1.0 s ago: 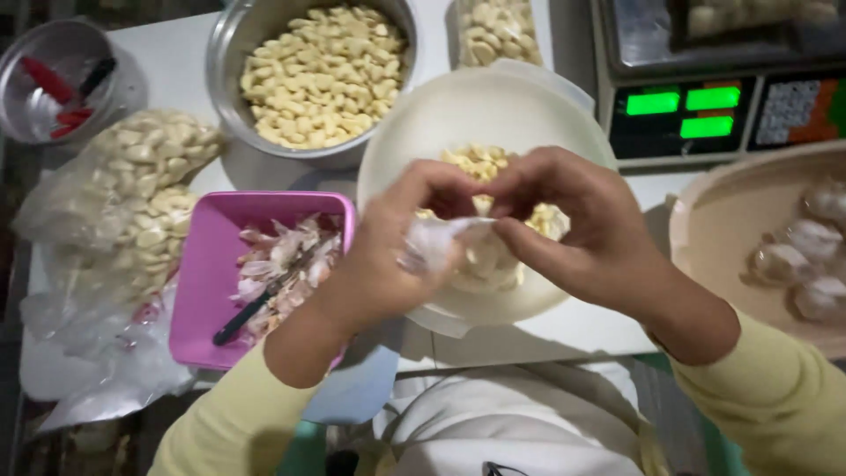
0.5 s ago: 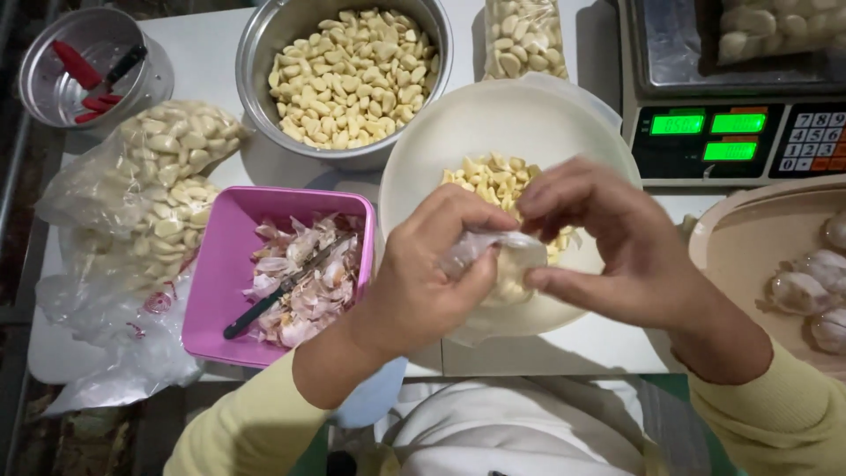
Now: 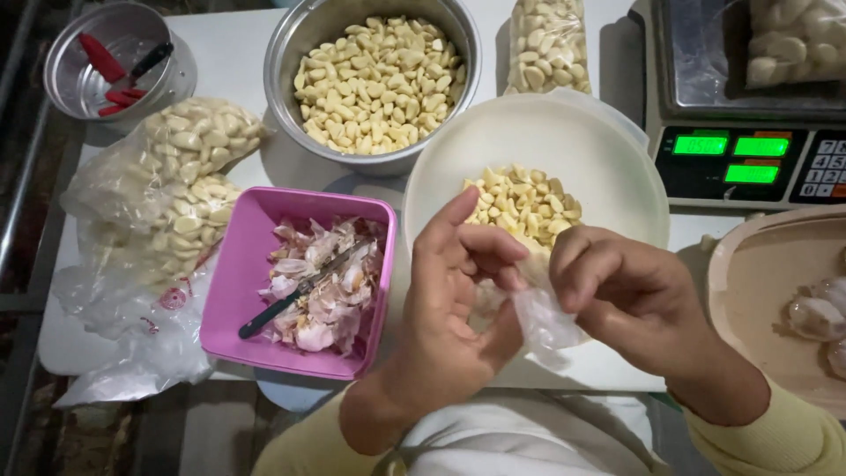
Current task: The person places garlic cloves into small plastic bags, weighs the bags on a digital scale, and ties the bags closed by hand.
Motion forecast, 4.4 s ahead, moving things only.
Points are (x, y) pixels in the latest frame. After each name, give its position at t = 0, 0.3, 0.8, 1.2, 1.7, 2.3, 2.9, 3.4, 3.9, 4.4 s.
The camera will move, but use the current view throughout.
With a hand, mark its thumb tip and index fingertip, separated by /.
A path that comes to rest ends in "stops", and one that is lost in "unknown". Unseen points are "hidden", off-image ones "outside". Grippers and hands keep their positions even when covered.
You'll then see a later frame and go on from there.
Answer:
small clear plastic bag partly filled with peeled garlic: (521, 299) (522, 294) (472, 270) (442, 260) (426, 246) (418, 248) (424, 252) stops
peeled garlic clove: hidden hidden hidden hidden hidden hidden hidden hidden (362, 60) (395, 94)
left hand: (540, 313)/(475, 200) (520, 292)/(543, 260) (511, 318)/(535, 310) (470, 336)/(494, 302) (448, 331)/(483, 304) (444, 320)/(473, 306) (448, 331)/(482, 308) (439, 327)/(476, 305) (444, 334)/(476, 311) (448, 323)/(480, 307)
right hand: (566, 300)/(575, 312) (573, 289)/(570, 272) (599, 279)/(631, 271) (409, 94)/(401, 94) (409, 120)/(420, 117) (382, 132)/(372, 138) (387, 60)/(369, 65) (359, 81)/(355, 88) (363, 52)/(352, 55) (359, 102)/(368, 100)

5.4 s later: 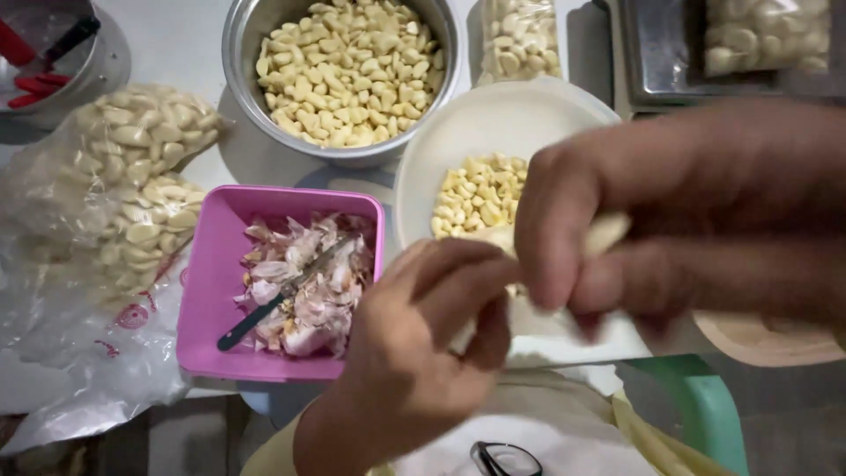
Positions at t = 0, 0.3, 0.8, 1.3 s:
small clear plastic bag partly filled with peeled garlic: (509, 264) (537, 335) (522, 313) (543, 281)
left hand: (512, 297)/(521, 263) (504, 314)/(535, 250) (479, 292)/(509, 218) (545, 325)/(526, 235)
right hand: (506, 198)/(507, 221) (537, 314)/(532, 311) (513, 315)/(510, 270) (593, 303)/(594, 283)

